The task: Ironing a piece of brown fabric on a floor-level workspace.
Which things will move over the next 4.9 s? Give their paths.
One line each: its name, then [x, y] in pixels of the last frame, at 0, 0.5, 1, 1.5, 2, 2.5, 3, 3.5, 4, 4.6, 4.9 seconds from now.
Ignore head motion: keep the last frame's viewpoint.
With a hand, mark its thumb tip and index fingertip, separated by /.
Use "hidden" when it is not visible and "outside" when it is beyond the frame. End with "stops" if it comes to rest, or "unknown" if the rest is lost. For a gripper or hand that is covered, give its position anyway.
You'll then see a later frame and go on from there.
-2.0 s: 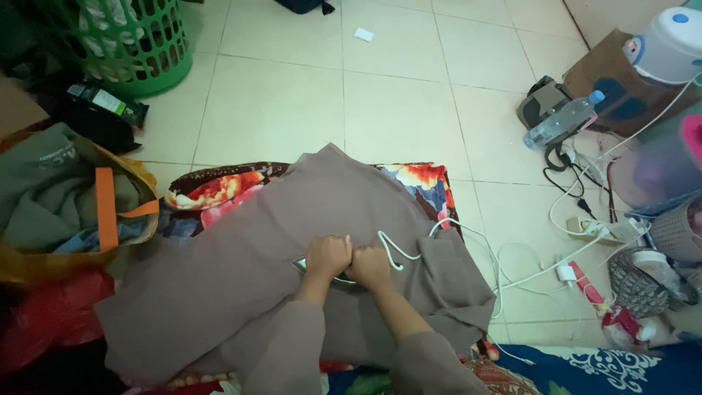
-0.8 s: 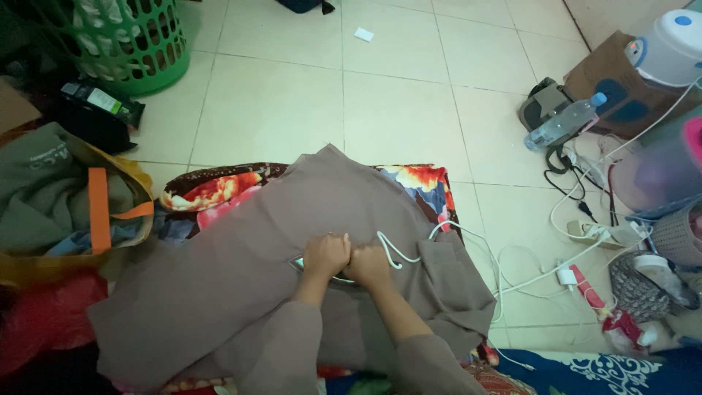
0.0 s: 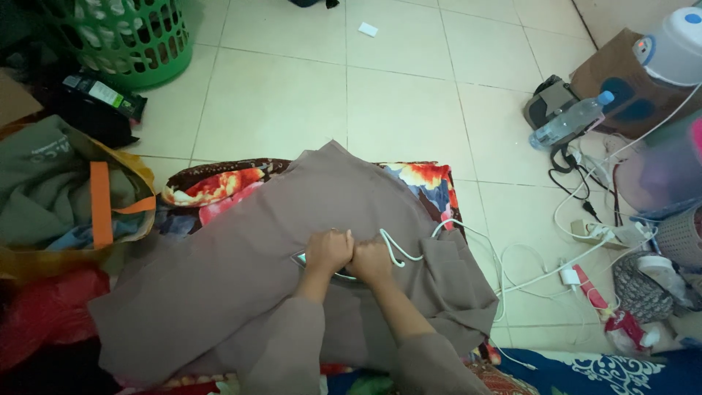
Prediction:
green and black clothes iron: [338, 264] [338, 263] [337, 262] [338, 257] [338, 252] [337, 240] [335, 224] [338, 208] [342, 206] [340, 215] [341, 233]
left hand: [350, 234]/[339, 247] [350, 232]/[340, 243] [350, 230]/[341, 239] [348, 228]/[336, 243] [351, 220]/[341, 231] [350, 208]/[340, 219] [347, 192]/[337, 206] [348, 175]/[336, 190] [347, 166]/[340, 181] [346, 182]/[338, 194] [345, 199]/[340, 210]
right hand: [350, 252]/[359, 257] [348, 252]/[359, 256] [349, 250]/[356, 255] [346, 246]/[358, 254] [349, 241]/[356, 245] [345, 230]/[355, 234] [344, 214]/[354, 220] [344, 198]/[356, 202] [337, 193]/[344, 176] [338, 207]/[350, 203] [339, 225]/[351, 221]

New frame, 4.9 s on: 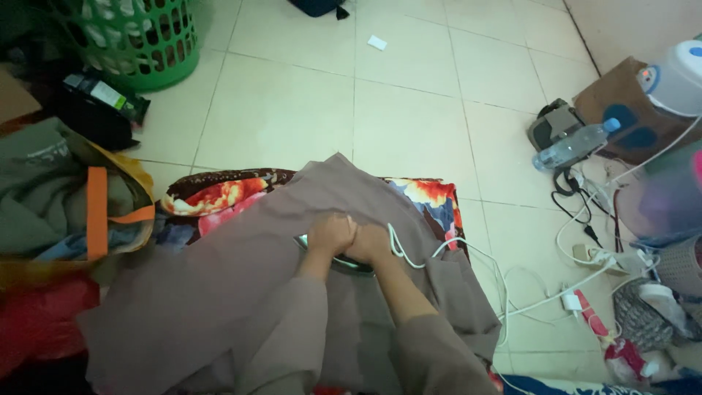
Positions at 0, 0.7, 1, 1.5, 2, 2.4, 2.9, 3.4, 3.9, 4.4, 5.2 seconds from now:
green and black clothes iron: [343, 252] [340, 298] [339, 297] [344, 282] [341, 257] [337, 211] [338, 211] [347, 256] [345, 221] [339, 200] [412, 244]
left hand: [350, 219]/[343, 229] [349, 268]/[339, 276] [348, 264]/[336, 275] [333, 263]/[332, 255] [303, 266]/[290, 242] [305, 266]/[292, 240] [304, 265]/[292, 239] [303, 260]/[292, 240] [312, 250]/[305, 226] stops
right hand: [342, 244]/[354, 240] [342, 285]/[353, 284] [340, 283]/[356, 281] [346, 285]/[356, 279] [349, 263]/[359, 258] [343, 211]/[354, 216] [341, 206]/[353, 206] [357, 257]/[363, 255] [351, 216]/[361, 216] [342, 194]/[352, 195] [420, 240]/[432, 240]

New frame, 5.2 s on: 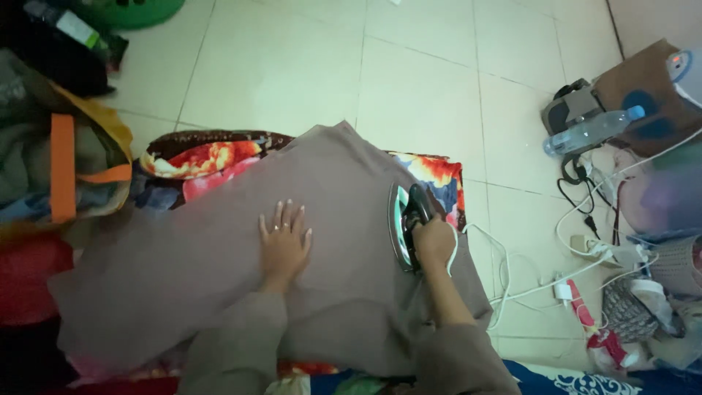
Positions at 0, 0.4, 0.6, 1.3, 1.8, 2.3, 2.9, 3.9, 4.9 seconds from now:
green and black clothes iron: [412, 225] [409, 223] [409, 224] [409, 222] [408, 221] [406, 221] [406, 222] [405, 221] [354, 284]
left hand: [310, 231]/[300, 205] [364, 234]/[367, 209] [330, 212]/[329, 187] [346, 234]/[342, 209] [358, 251]/[358, 223] [359, 251]/[358, 225] [358, 253]/[359, 226] [357, 253]/[357, 226] [261, 222]/[259, 195]
right hand: [422, 222]/[433, 222] [418, 222]/[431, 221] [418, 222]/[430, 222] [418, 221]/[430, 220] [413, 219]/[426, 221] [410, 220]/[423, 221] [413, 220]/[425, 221] [412, 219]/[425, 220] [370, 291]/[372, 272]

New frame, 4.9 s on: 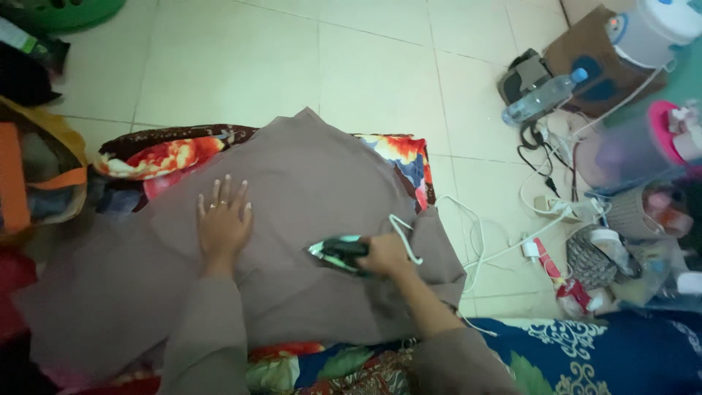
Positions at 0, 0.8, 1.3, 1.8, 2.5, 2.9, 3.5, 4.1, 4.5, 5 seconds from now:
green and black clothes iron: [346, 256] [337, 238] [338, 220] [331, 268] [331, 268] [334, 239] [357, 173] [365, 160] stops
left hand: [248, 207]/[243, 181] [252, 205]/[246, 182] [254, 209]/[246, 185] [272, 239]/[265, 213] [272, 254]/[267, 230] [273, 228]/[269, 204] [269, 219]/[266, 193] stops
right hand: [361, 260]/[361, 243] [352, 244]/[356, 228] [346, 218]/[354, 211] [343, 277]/[345, 263] [345, 269]/[349, 259] [345, 241]/[351, 229] [364, 166]/[374, 164] [370, 152]/[379, 149] stops

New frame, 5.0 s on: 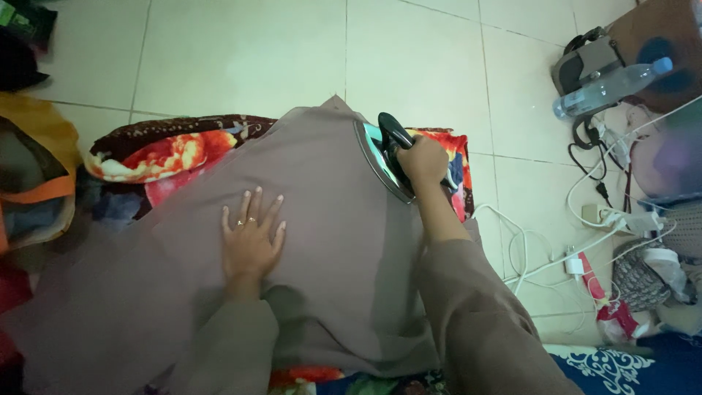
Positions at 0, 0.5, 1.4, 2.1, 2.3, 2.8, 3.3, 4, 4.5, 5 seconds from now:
green and black clothes iron: [392, 157] [391, 156] [392, 157] [392, 157] [392, 157] [393, 156] [393, 156] [381, 183] [349, 252] [349, 256]
left hand: [282, 226]/[278, 197] [282, 225]/[278, 196] [283, 225]/[279, 196] [282, 226]/[278, 196] [282, 224]/[279, 196] [283, 225]/[278, 196] [282, 224]/[279, 195] [281, 221]/[276, 192] [275, 220]/[271, 192] [285, 242]/[270, 210]
right hand: [400, 148]/[410, 147] [398, 146]/[411, 147] [398, 148]/[411, 148] [399, 148]/[410, 147] [397, 147]/[412, 148] [399, 147]/[412, 149] [399, 147]/[412, 147] [387, 182]/[395, 174] [345, 256]/[366, 242] [338, 255]/[368, 246]

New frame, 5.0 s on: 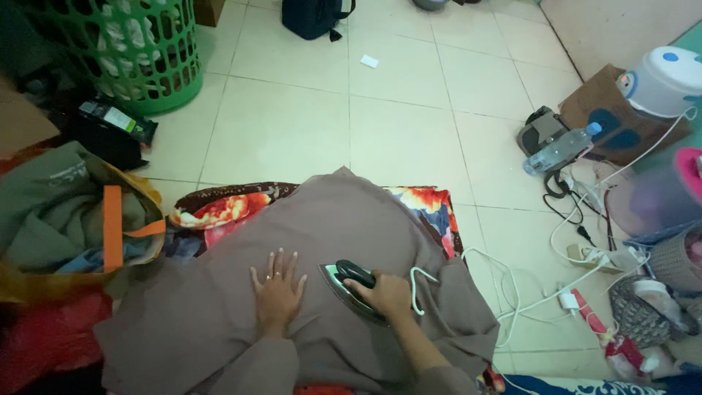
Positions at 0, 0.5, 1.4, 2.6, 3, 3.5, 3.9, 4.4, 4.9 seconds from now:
green and black clothes iron: [356, 287] [357, 283] [355, 272] stops
right hand: [346, 284]/[373, 281] [348, 277]/[374, 276] [346, 266]/[372, 272] [345, 265]/[371, 267] stops

